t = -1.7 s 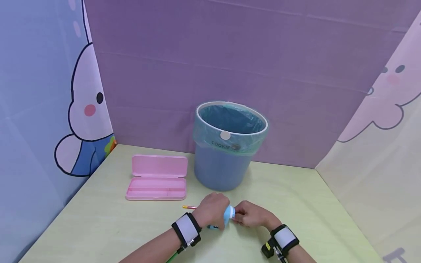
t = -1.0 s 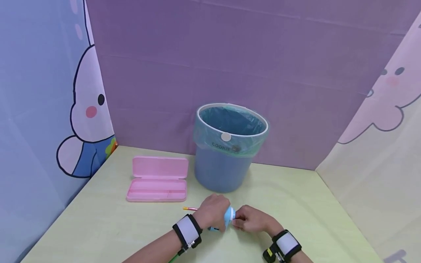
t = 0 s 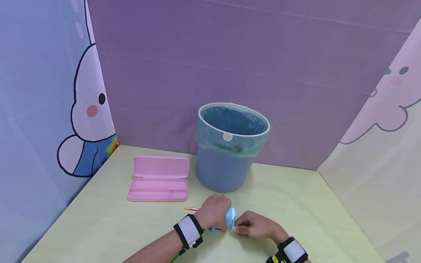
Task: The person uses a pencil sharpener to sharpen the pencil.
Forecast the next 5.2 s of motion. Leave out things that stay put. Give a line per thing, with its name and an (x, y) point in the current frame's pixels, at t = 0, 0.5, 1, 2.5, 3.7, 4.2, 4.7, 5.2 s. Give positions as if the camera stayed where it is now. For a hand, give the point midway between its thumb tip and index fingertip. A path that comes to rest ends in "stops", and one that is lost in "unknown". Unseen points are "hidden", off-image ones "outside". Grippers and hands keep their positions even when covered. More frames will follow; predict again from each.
right hand: (235, 226) (236, 229) (238, 228) (241, 217) (241, 209) (239, 206) (238, 202) (237, 199)

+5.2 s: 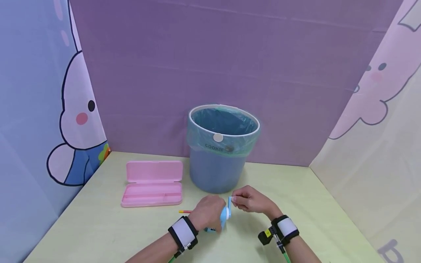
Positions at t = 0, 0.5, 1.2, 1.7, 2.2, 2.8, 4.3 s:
right hand: (231, 199) (229, 198) (227, 201) (228, 205) (228, 209) (228, 215) (229, 226)

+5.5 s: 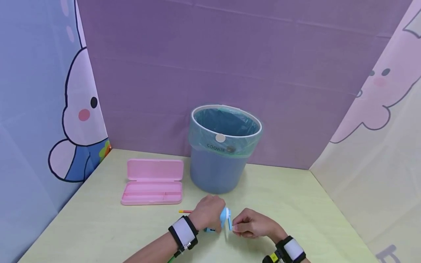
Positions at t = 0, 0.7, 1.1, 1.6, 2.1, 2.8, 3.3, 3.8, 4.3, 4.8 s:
right hand: (233, 226) (235, 220) (235, 216) (235, 211) (233, 205) (231, 200) (230, 199) (229, 199) (228, 201) (226, 205)

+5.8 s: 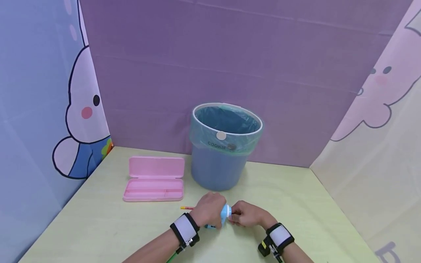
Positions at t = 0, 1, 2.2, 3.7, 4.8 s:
right hand: (228, 216) (229, 224) (232, 224) (236, 216) (233, 200)

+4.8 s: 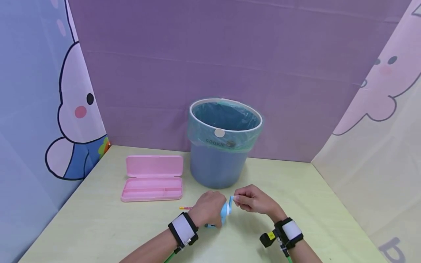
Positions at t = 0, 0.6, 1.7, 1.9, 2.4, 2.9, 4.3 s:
right hand: (233, 198) (230, 195) (227, 203) (229, 206) (228, 210) (229, 220) (234, 221)

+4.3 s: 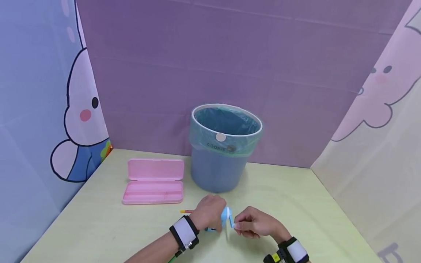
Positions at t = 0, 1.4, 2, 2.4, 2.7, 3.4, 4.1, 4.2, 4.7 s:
left hand: (218, 217) (219, 217) (218, 217) (218, 216) (218, 216) (218, 218) (225, 203) (221, 200) (198, 205)
right hand: (234, 224) (233, 203) (229, 199) (228, 208) (228, 214) (229, 224) (236, 205) (235, 202) (212, 198)

